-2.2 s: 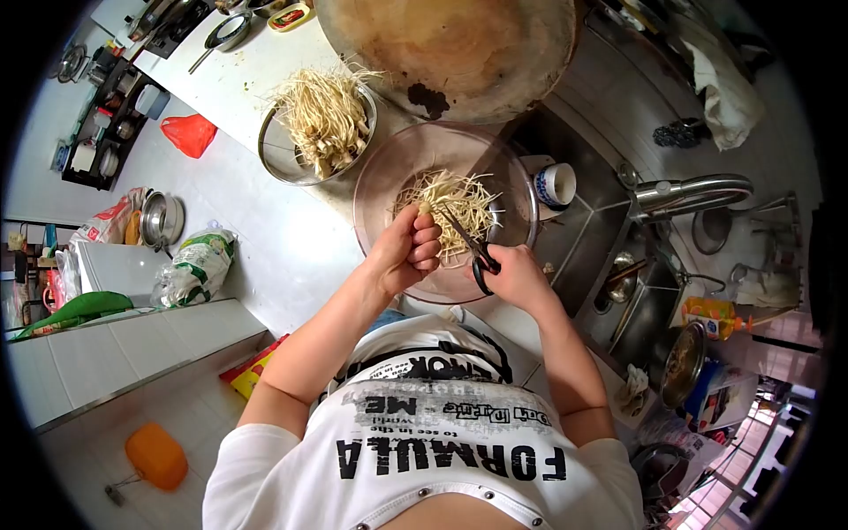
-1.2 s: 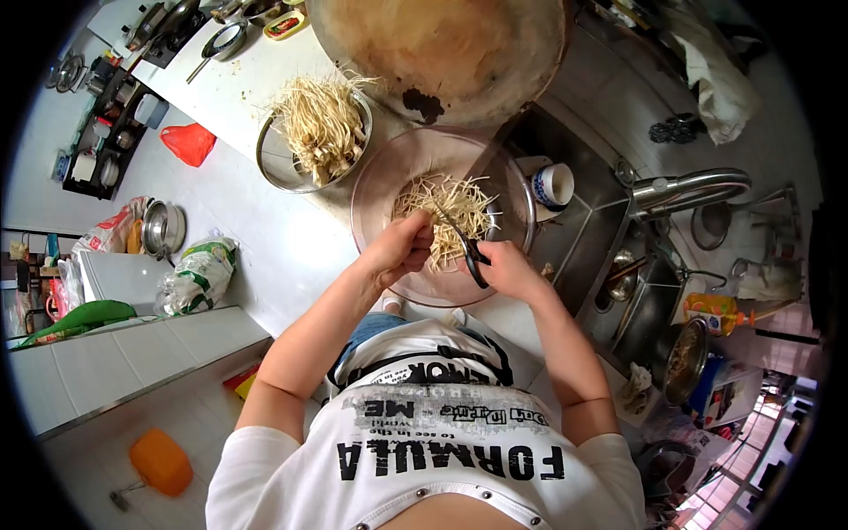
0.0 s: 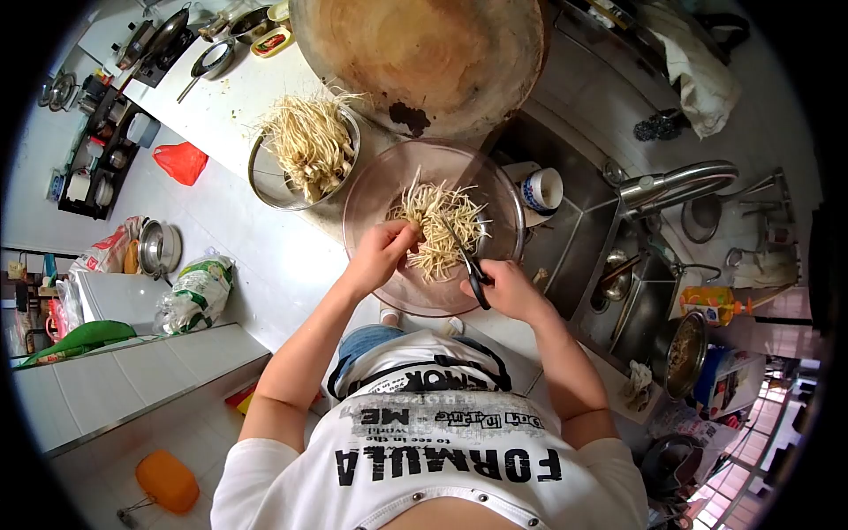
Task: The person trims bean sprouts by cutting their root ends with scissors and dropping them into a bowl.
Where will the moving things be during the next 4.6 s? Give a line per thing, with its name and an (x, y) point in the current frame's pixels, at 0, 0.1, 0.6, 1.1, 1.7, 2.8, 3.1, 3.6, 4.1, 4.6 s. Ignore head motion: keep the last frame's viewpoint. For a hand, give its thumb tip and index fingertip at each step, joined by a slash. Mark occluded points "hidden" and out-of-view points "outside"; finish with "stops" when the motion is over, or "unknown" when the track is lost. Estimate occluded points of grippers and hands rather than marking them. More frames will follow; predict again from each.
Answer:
black-handled scissors: (468, 262) (468, 263) (464, 256) (471, 268) (457, 261) (457, 270) (456, 266) (475, 253) (464, 228) (443, 238)
bunch of bean sprouts: (416, 221) (416, 220) (415, 223) (408, 223) (419, 228) (411, 224) (422, 237) (404, 223) (310, 261) (310, 456)
left hand: (416, 226)/(417, 247) (416, 231)/(410, 246) (419, 241)/(413, 236) (406, 229)/(402, 221) (417, 234)/(414, 226) (411, 231)/(409, 220) (418, 243)/(419, 230) (402, 228)/(407, 224) (303, 273)/(325, 270) (309, 456)/(312, 457)
right hand: (462, 286)/(483, 286) (464, 288)/(487, 287) (470, 275)/(476, 270) (465, 279)/(477, 288) (453, 280)/(469, 278) (450, 293)/(463, 292) (451, 287)/(449, 285) (473, 266)/(458, 284) (472, 220)/(434, 228) (443, 243)/(428, 245)

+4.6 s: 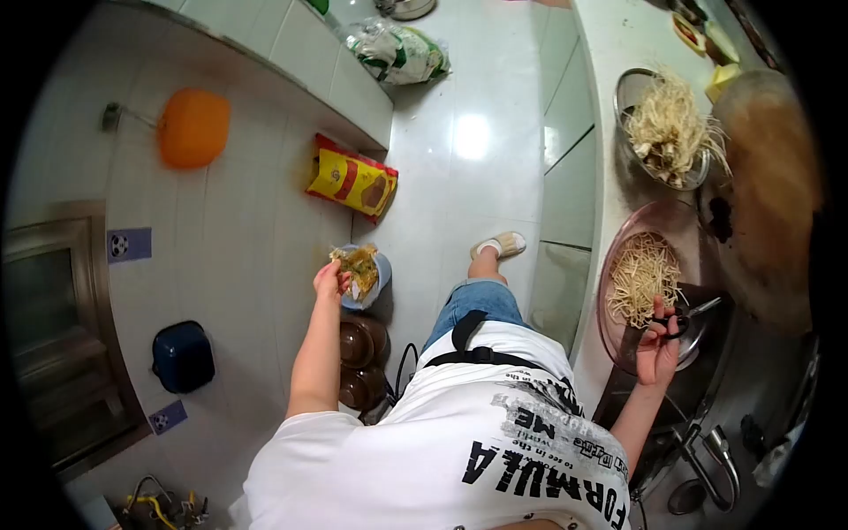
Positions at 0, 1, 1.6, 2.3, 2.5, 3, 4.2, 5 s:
black-handled scissors: (681, 318) (715, 346) (709, 308) (725, 323) (725, 331) (691, 378) (664, 350) (694, 342)
bunch of bean sprouts: hidden (680, 139) (719, 214) (698, 312) (685, 324) (700, 289) (692, 311) (684, 328)
left hand: (339, 260)/(338, 261) (683, 154)/(667, 124) (709, 230)/(715, 181) (691, 330)/(691, 312) (687, 344)/(675, 344) (705, 298)/(691, 296) (697, 323)/(681, 327) (682, 358)/(694, 334)
right hand: (675, 320)/(670, 307) (704, 342)/(704, 331) (709, 306)/(695, 284) (711, 307)/(714, 307) (712, 316)/(713, 317) (687, 381)/(669, 385) (654, 359)/(645, 353) (680, 336)/(676, 333)

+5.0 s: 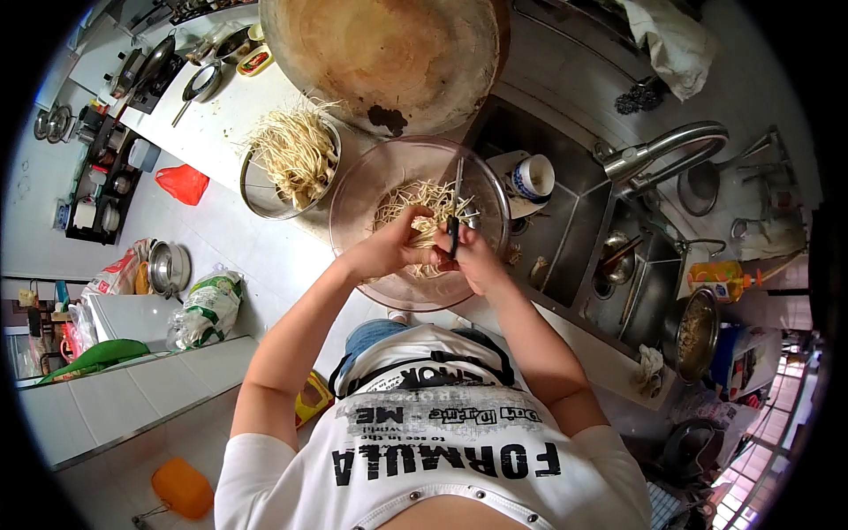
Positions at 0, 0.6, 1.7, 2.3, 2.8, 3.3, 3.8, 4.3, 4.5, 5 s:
black-handled scissors: (454, 215) (475, 185) (443, 268) (438, 257) (440, 211) (463, 193) (439, 263) (435, 262) (437, 265) (453, 245)
bunch of bean sprouts: (423, 236) (425, 238) (404, 228) (407, 234) (411, 246) (409, 238) (398, 234) (399, 237) (405, 235) (418, 227)
left hand: (441, 254)/(438, 219) (420, 260)/(428, 231) (401, 223)/(414, 241) (413, 232)/(413, 250) (406, 202)/(442, 226) (406, 242)/(415, 255) (394, 235)/(396, 253) (405, 243)/(409, 253) (407, 239)/(409, 249) (413, 225)/(425, 230)
right hand: (436, 238)/(435, 238) (447, 206)/(449, 204) (436, 300)/(452, 288) (435, 278)/(438, 280) (426, 233)/(426, 229) (442, 207)/(449, 206) (441, 291)/(437, 272) (436, 280)/(442, 287) (435, 280)/(442, 289) (439, 249)/(442, 264)

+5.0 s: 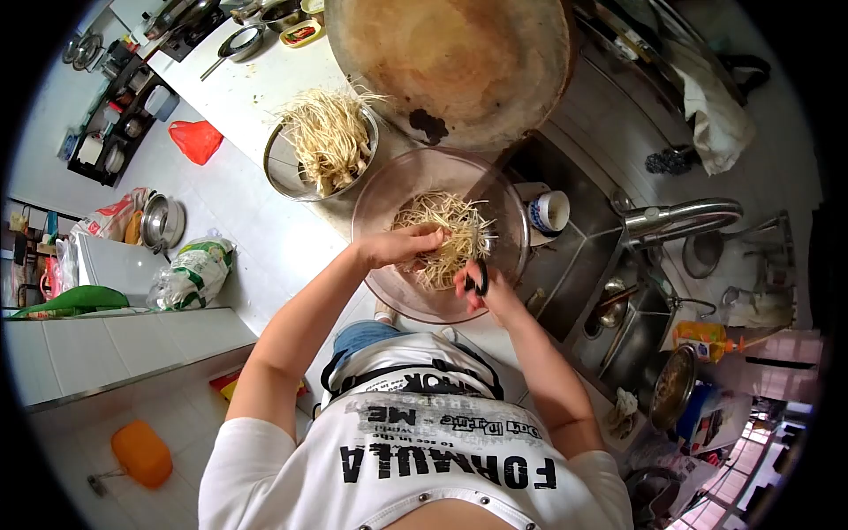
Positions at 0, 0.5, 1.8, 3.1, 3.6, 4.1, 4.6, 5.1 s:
black-handled scissors: (477, 265) (501, 225) (454, 272) (464, 274) (468, 272) (472, 269) (464, 274) (457, 272)
bunch of bean sprouts: (448, 241) (449, 242) (412, 255) (414, 259) (402, 272) (405, 243) (424, 242) (432, 244)
left hand: (446, 239)/(451, 244) (433, 249)/(437, 259) (413, 256)/(418, 274) (420, 258)/(422, 269) (410, 274)/(417, 281) (399, 240)/(406, 252) (417, 234)/(424, 248) (430, 245)/(433, 264)
right hand: (464, 267)/(462, 281) (481, 227)/(481, 229) (455, 283)/(464, 279) (466, 279)/(458, 260) (444, 280)/(442, 285) (463, 286)/(472, 282) (463, 293)/(476, 291) (449, 288)/(468, 289)

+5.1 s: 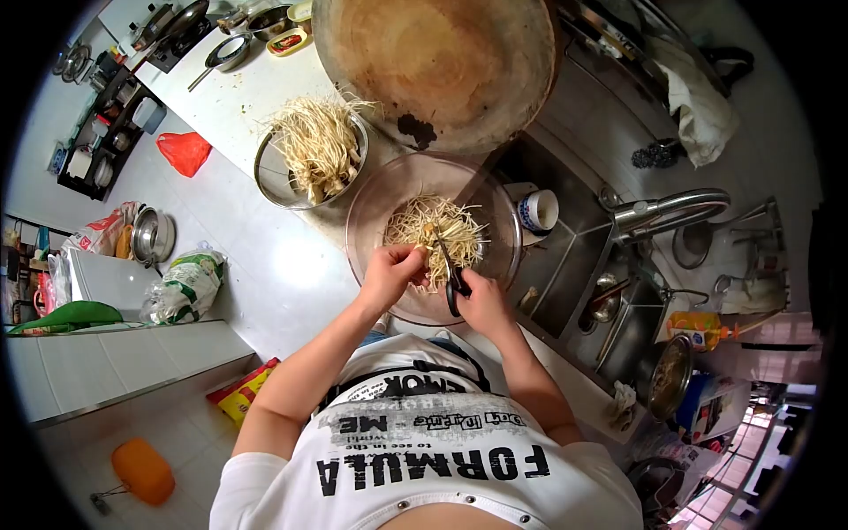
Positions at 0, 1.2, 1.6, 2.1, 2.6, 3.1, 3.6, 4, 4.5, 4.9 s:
black-handled scissors: (452, 273) (455, 282) (455, 286) (453, 284) (446, 280) (450, 277) (450, 284) (461, 282) stops
left hand: (424, 248)/(427, 267) (418, 248)/(427, 265) (429, 250)/(437, 267) (432, 247)/(434, 266) (426, 240)/(431, 254) (421, 241)/(412, 253) (413, 231)/(422, 262) (414, 232)/(416, 267) (421, 238)/(415, 269) (411, 233)/(409, 264)
right hand: (444, 290)/(463, 290) (445, 299)/(461, 295) (443, 293)/(451, 297) (443, 291)/(448, 301) (438, 288)/(441, 294) (439, 287)/(443, 302) (438, 301)/(460, 298) (454, 302)/(473, 296) (457, 301)/(471, 299) (458, 304)/(476, 304)

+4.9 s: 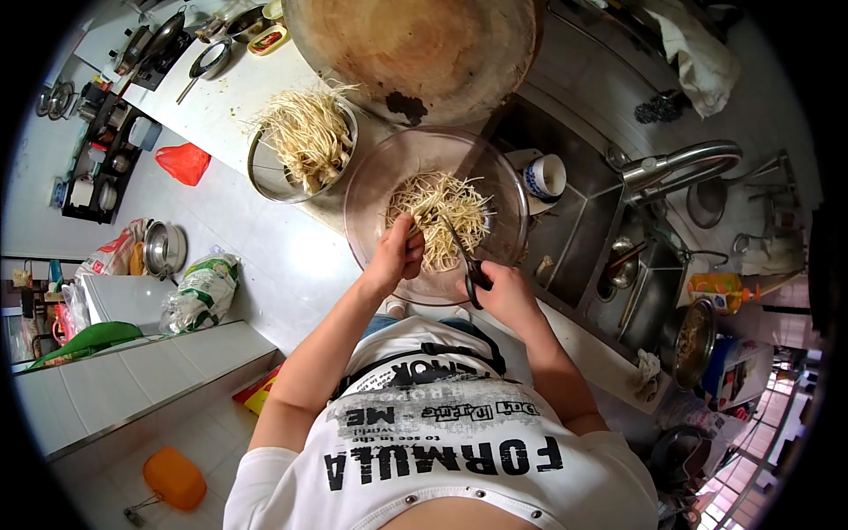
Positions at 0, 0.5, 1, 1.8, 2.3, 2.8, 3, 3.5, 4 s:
black-handled scissors: (469, 262) (465, 262) (467, 260) (478, 259) (468, 265) (462, 266) (462, 265) (482, 261) (617, 238)
bunch of bean sprouts: (419, 223) (426, 223) (438, 234) (434, 231) (444, 241) (439, 238) (438, 237) (427, 235) (321, 238)
left hand: (406, 212)/(407, 244) (411, 215)/(409, 249) (429, 231)/(425, 256) (423, 227)/(423, 254) (429, 237)/(424, 263) (425, 231)/(417, 258) (423, 228)/(414, 255) (419, 230)/(416, 257) (321, 251)/(332, 251)
right hand: (463, 281)/(482, 280) (458, 279)/(477, 278) (463, 282)/(479, 274) (468, 277)/(488, 276) (460, 282)/(478, 276) (453, 284)/(471, 281) (453, 284)/(468, 282) (472, 265)/(467, 272) (593, 242)/(598, 245)

